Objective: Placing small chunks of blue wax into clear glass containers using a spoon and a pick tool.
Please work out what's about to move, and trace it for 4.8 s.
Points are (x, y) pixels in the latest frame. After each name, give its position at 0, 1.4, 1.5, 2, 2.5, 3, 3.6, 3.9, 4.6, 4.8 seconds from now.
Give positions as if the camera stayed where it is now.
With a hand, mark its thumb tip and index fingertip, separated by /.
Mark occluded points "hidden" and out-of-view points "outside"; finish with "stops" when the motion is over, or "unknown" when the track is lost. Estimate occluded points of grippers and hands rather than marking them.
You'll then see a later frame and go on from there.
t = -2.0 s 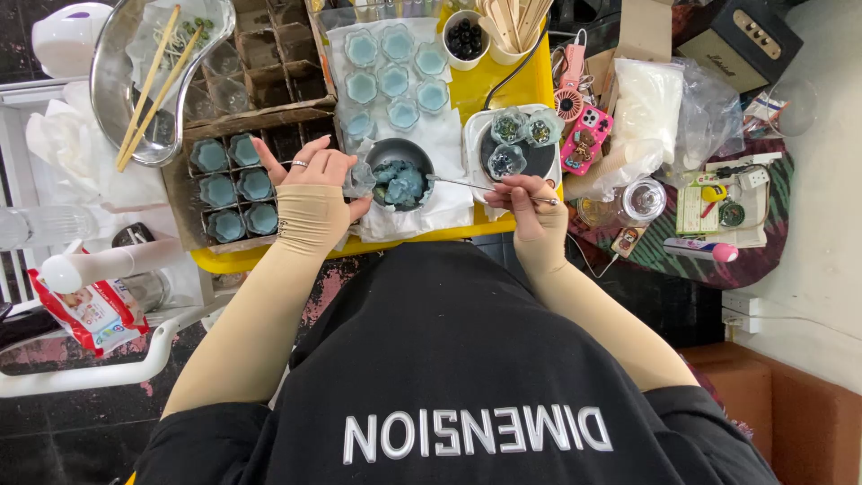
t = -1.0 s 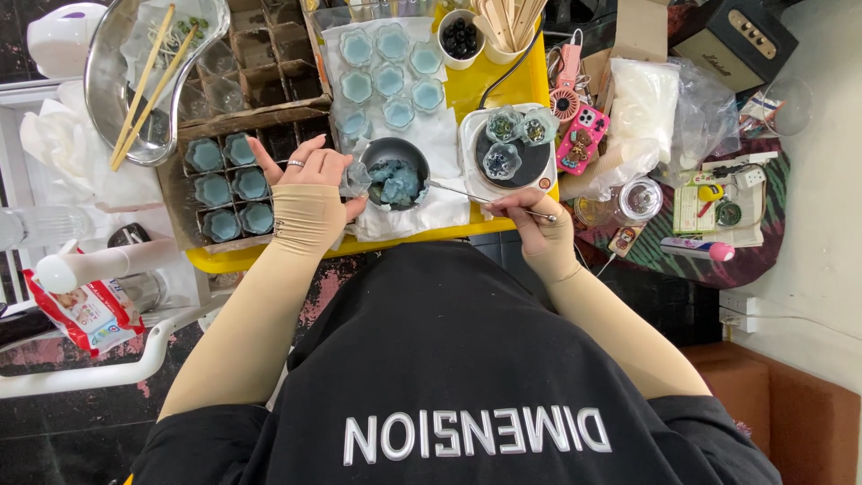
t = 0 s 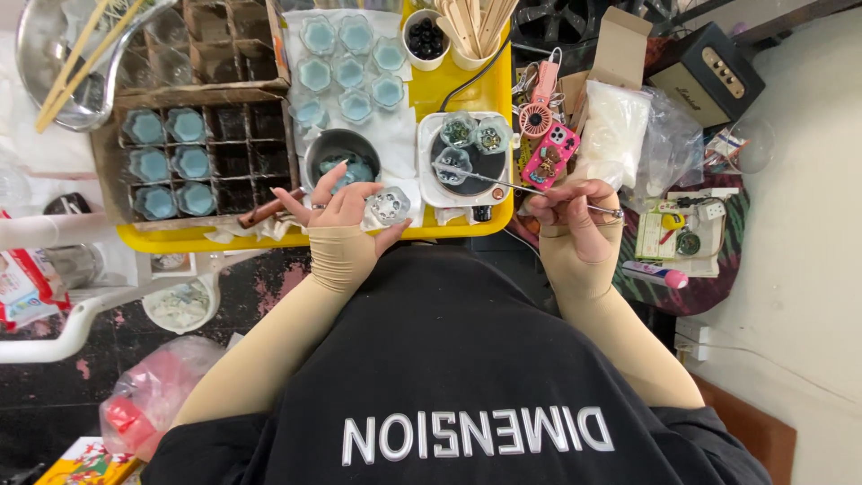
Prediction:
long metal spoon: (528, 190) (530, 214) (536, 205) (583, 204) (570, 212) (562, 203) (563, 202) (586, 196) (635, 210) (629, 208)
small faceted glass cup: (388, 206) (417, 202) (423, 203) (430, 225) (402, 227) (378, 213) (397, 224) (410, 231) (475, 193) (474, 191)
left hand: (405, 221)/(377, 190) (447, 223)/(416, 186) (452, 227)/(418, 188) (441, 261)/(441, 202) (422, 261)/(407, 205) (386, 231)/(368, 208) (368, 221)/(363, 212) (425, 250)/(405, 215) (483, 213)/(470, 180) (488, 212)/(470, 178)
right hand: (580, 200)/(584, 191) (586, 225)/(587, 222) (606, 217)/(605, 208) (691, 201)/(670, 194) (676, 206)/(650, 200) (651, 195)/(632, 194) (644, 196)/(626, 194) (674, 194)/(654, 191) (721, 219)/(704, 208) (714, 215)/(697, 206)

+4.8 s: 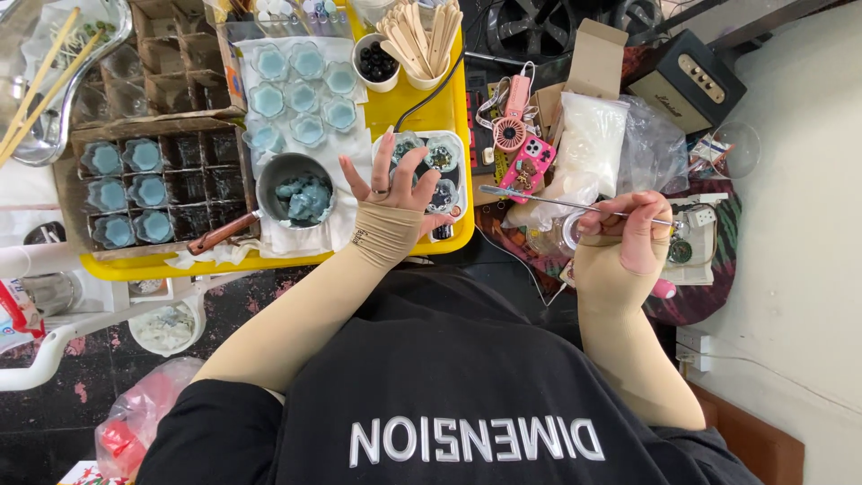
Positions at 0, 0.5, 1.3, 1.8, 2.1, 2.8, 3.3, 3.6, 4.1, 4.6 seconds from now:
long metal spoon: (576, 206) (537, 193) (472, 145) (457, 132) (471, 144) (434, 140) (350, 198) (341, 210) (339, 224) (335, 227)
small faceted glass cup: (405, 147) (405, 147) (405, 147) (405, 147) (409, 126) (376, 127) (319, 172) (319, 180) (314, 189) (309, 195)
left hand: (449, 217)/(426, 184) (452, 218)/(421, 160) (389, 147)/(404, 105) (385, 145)/(421, 116) (390, 151)/(416, 114) (368, 156)/(380, 116) (321, 204)/(327, 160) (318, 214)/(324, 168) (314, 221)/(317, 176) (311, 229)/(311, 182)
right hand: (655, 209)/(641, 201) (598, 189)/(586, 183) (484, 145)/(477, 147) (476, 135)/(467, 139) (493, 146)/(482, 148) (448, 148)/(438, 149) (380, 220)/(349, 210) (357, 235)/(345, 227) (355, 240)/(349, 234) (352, 243)/(350, 240)

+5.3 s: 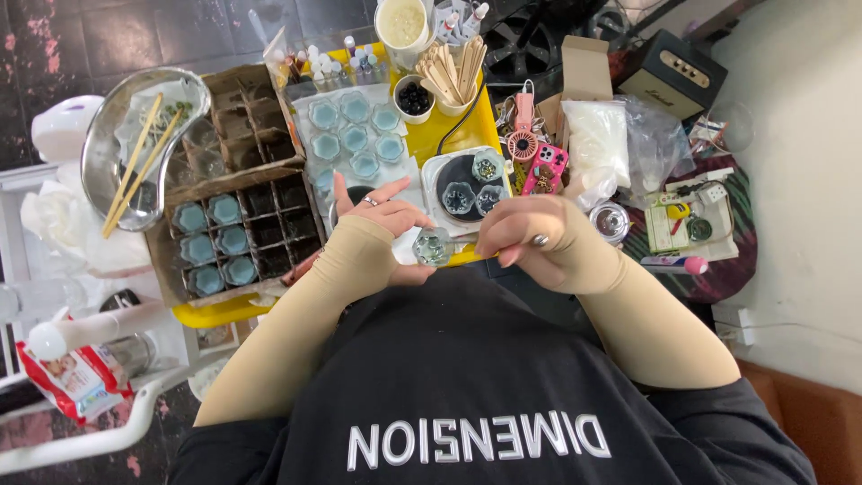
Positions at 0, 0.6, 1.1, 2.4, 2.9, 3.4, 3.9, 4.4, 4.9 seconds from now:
long metal spoon: (477, 242) (514, 231) (508, 233) (471, 177) (462, 180) (401, 247) (421, 233) (410, 236) (403, 235)
small faceted glass cup: (432, 247) (456, 249) (444, 250) (403, 241) (397, 237) (380, 212) (378, 213) (383, 213) (389, 227)
left hand: (425, 280)/(427, 233) (455, 281)/(450, 240) (440, 283)/(437, 243) (402, 269)/(392, 227) (397, 267)/(385, 225) (389, 234)/(362, 200) (383, 231)/(359, 203) (393, 236)/(363, 203) (395, 252)/(374, 216)
right hand: (492, 257)/(492, 250) (538, 240)/(543, 240) (534, 236)/(541, 241) (542, 113)/(524, 130) (533, 124)/(513, 139) (437, 304)/(426, 284) (462, 270)/(449, 263) (433, 267)/(428, 261) (429, 265)/(416, 256)

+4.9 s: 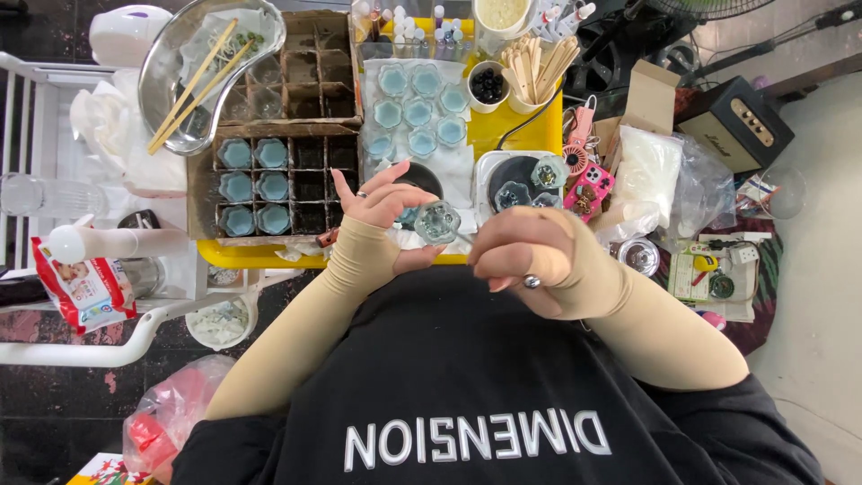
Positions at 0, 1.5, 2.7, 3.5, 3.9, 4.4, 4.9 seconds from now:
long metal spoon: (473, 242) (486, 274) (501, 228) (446, 187) (455, 193) (456, 198) (449, 201)
small faceted glass cup: (436, 222) (438, 232) (435, 242) (396, 203) hidden hidden hidden
left hand: (439, 250)/(428, 209) (448, 249)/(426, 218) (438, 267)/(429, 227) (400, 226)/(389, 187) (388, 220)/(392, 181) (378, 212)/(394, 165) (379, 213)/(394, 174)
right hand: (488, 278)/(486, 269) (509, 342)/(509, 318) (540, 220)/(534, 229) (480, 179)/(469, 184) (490, 187)/(472, 185) (480, 199)/(465, 194) (469, 207)/(454, 204)

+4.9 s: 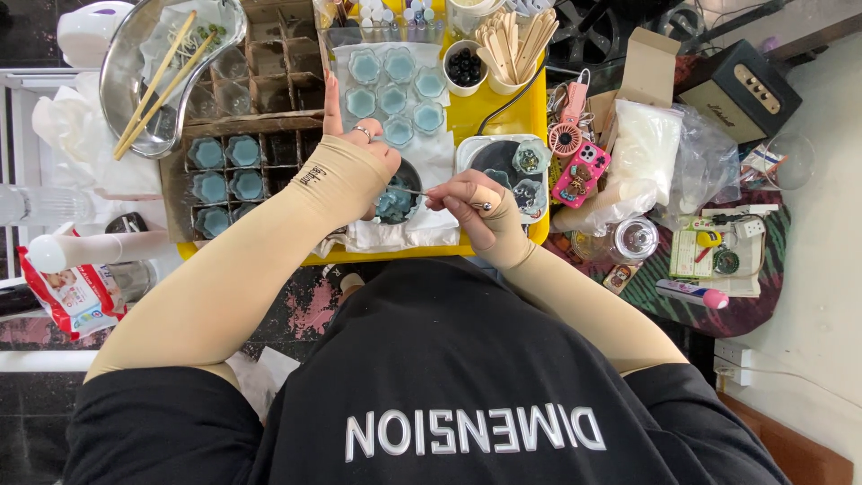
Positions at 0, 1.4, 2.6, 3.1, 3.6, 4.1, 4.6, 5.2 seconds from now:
long metal spoon: (428, 195) (430, 199) (414, 186) (425, 189) (551, 183) (631, 224) (632, 228) (614, 226)
small faceted glass cup: hidden (293, 38) (316, 26) stops
left hand: (362, 209)/(374, 169) (304, 66)/(275, 22) (283, 79)/(249, 51) (289, 149)/(273, 130) (394, 172)/(379, 154) (511, 228)/(496, 186) (508, 224)/(495, 187) (499, 224)/(491, 182)
right hand: (449, 201)/(434, 198) (452, 205)/(438, 200) (436, 195)/(422, 186) (443, 202)/(429, 193) (628, 188)/(608, 171) (705, 234)/(689, 217) (697, 234)/(682, 219) (674, 232)/(660, 218)

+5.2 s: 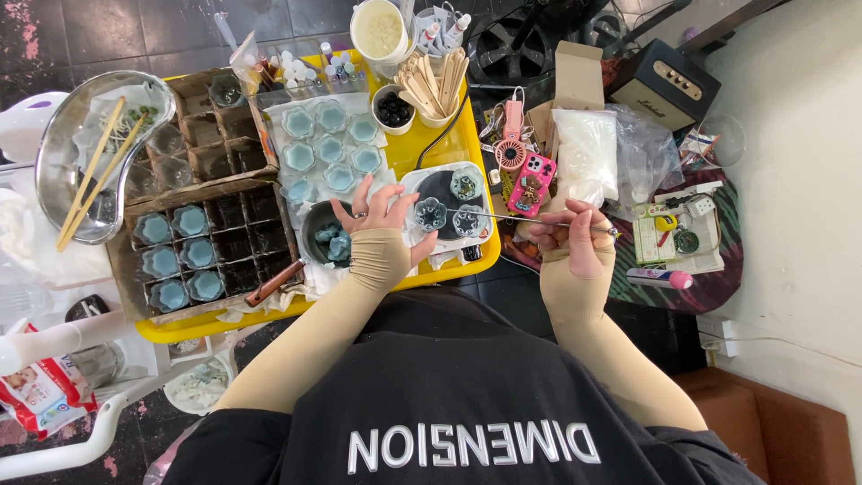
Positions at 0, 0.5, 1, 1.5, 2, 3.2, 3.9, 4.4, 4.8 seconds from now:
long metal spoon: (533, 221) (497, 231) (416, 244) (352, 288) (346, 271) (348, 268) (349, 267) (358, 259) (361, 240)
small faceted glass cup: (430, 214) (426, 214) (394, 212) (347, 218) (342, 219) (334, 221) (337, 222) (348, 230) (349, 234)
left hand: (434, 239)/(416, 201) (425, 237)/(411, 207) (390, 234)/(374, 203) (342, 231)/(316, 204) (332, 237)/(309, 204) (326, 232)/(300, 205) (333, 237)/(306, 207) (340, 243)/(317, 217) (343, 254)/(321, 223)
right hand: (586, 216)/(572, 205) (525, 226)/(510, 224) (438, 261)/(420, 260) (371, 343)/(340, 332) (373, 324)/(334, 311) (373, 293)/(341, 296) (379, 317)/(353, 306) (388, 295)/(361, 290) (381, 256)/(364, 256)

